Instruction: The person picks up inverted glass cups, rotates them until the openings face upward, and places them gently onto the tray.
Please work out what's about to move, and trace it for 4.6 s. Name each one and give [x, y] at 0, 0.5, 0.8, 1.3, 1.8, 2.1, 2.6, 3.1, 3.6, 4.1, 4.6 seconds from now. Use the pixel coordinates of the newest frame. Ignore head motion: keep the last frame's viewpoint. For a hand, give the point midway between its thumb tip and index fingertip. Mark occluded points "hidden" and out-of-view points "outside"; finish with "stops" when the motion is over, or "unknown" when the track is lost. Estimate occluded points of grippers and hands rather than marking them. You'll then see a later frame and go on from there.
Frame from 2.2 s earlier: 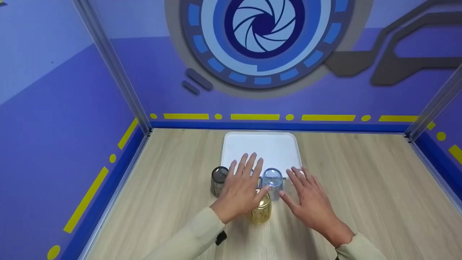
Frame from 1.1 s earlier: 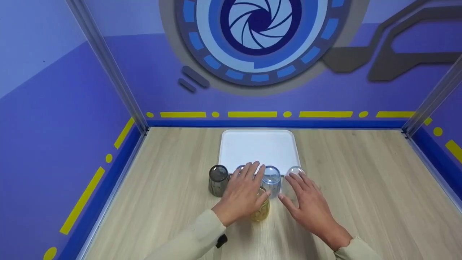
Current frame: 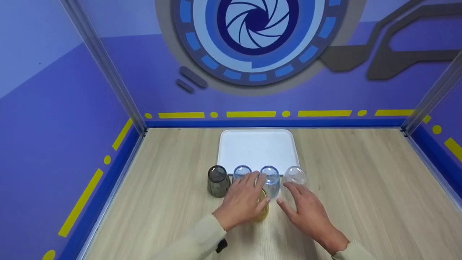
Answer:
left hand: [270, 188] [270, 191] [268, 192] [268, 196] [269, 197] stops
right hand: [282, 194] [281, 197] [281, 198] [281, 200] [280, 202] [280, 203] [280, 204] [281, 206] stops

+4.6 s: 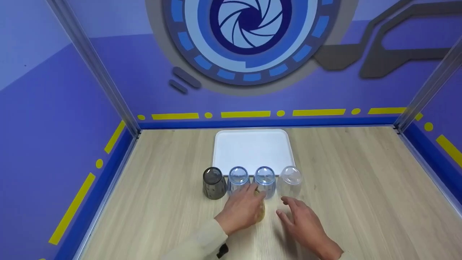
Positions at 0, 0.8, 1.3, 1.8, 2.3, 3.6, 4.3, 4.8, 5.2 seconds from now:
left hand: [266, 201] [264, 201] [265, 201] [264, 199] [264, 196] [264, 194] stops

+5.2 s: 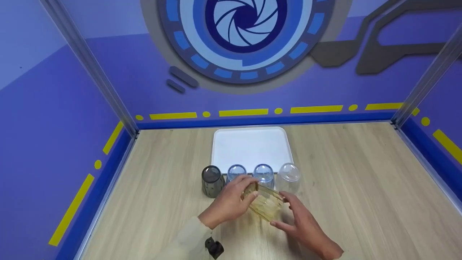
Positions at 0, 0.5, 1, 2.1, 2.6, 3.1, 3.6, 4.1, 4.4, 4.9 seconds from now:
yellow glass cup: [265, 201] [266, 201] [266, 200] [267, 200] [268, 200] [269, 200] [271, 199] [273, 201] [274, 202] [277, 201]
left hand: [262, 189] [261, 188] [261, 189] [259, 189] [258, 188] [258, 188] [258, 187] [261, 190] [263, 194] [266, 197]
right hand: [275, 208] [277, 207] [278, 206] [281, 205] [283, 204] [283, 204] [285, 203] [287, 202] stops

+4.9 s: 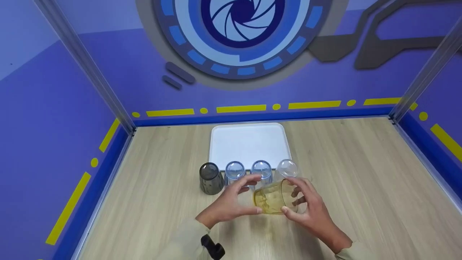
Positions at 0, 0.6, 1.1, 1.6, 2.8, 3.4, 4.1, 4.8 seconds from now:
yellow glass cup: [275, 197] [278, 198] [280, 199] [279, 200] [275, 202] [275, 204] stops
left hand: [264, 194] [266, 195] [267, 196] [271, 198] [275, 201] [277, 203] stops
right hand: [285, 195] [285, 196] [283, 198] [281, 199] [276, 202] stops

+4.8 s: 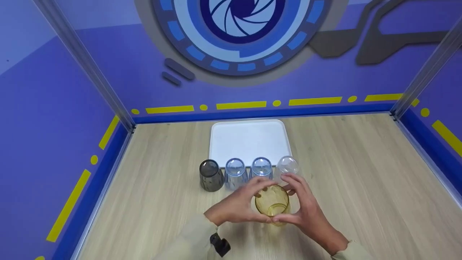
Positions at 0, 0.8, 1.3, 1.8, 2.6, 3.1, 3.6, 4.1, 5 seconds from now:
yellow glass cup: [273, 204] [273, 207] [274, 208] [274, 207] [273, 203] [272, 200] [271, 199] [271, 196] [268, 190]
left hand: [278, 203] [279, 207] [281, 210] [281, 208] [279, 204] [277, 201] [276, 200] [275, 197] [273, 192]

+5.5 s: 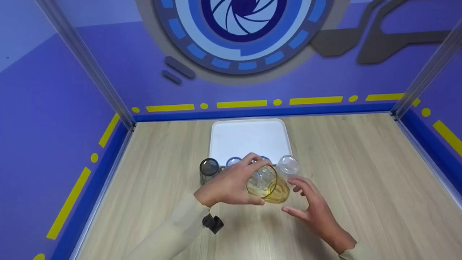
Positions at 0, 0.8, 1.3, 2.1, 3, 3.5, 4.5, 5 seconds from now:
yellow glass cup: [268, 185] [266, 176] [265, 170] [262, 162] [259, 157] [257, 155] [255, 150] [254, 149]
left hand: [272, 187] [270, 178] [269, 173] [268, 165] [266, 160] [263, 157] [261, 152] [259, 150]
right hand: [287, 196] [288, 195] [289, 194] [290, 192] [292, 192] [294, 191] [295, 185] [296, 183]

